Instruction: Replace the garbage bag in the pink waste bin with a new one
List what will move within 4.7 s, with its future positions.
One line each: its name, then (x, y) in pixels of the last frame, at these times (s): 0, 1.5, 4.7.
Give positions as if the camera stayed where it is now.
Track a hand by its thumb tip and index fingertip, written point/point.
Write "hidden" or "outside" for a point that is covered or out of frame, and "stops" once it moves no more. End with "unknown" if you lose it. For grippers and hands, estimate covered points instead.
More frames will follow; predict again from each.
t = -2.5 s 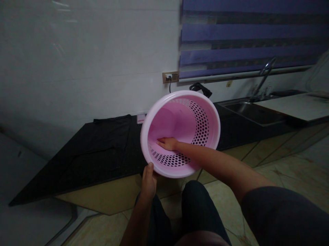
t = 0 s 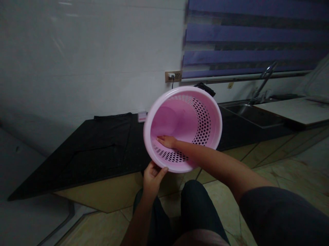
left hand: (168, 166)/(162, 158) (160, 164)/(158, 158) (162, 163)/(160, 157)

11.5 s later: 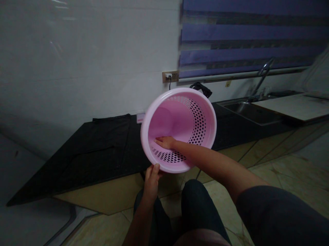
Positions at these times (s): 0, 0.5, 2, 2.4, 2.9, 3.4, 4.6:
left hand: (156, 162)/(158, 162) (156, 162)/(158, 162) (163, 166)/(160, 160) stops
right hand: (154, 140)/(155, 138) (153, 140)/(156, 139) (153, 140)/(154, 139) (153, 140)/(155, 139) (156, 143)/(157, 139) (158, 143)/(159, 140) (160, 144)/(161, 140)

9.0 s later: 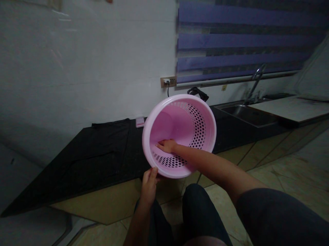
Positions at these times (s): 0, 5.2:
left hand: (154, 165)/(157, 168) (162, 170)/(157, 161)

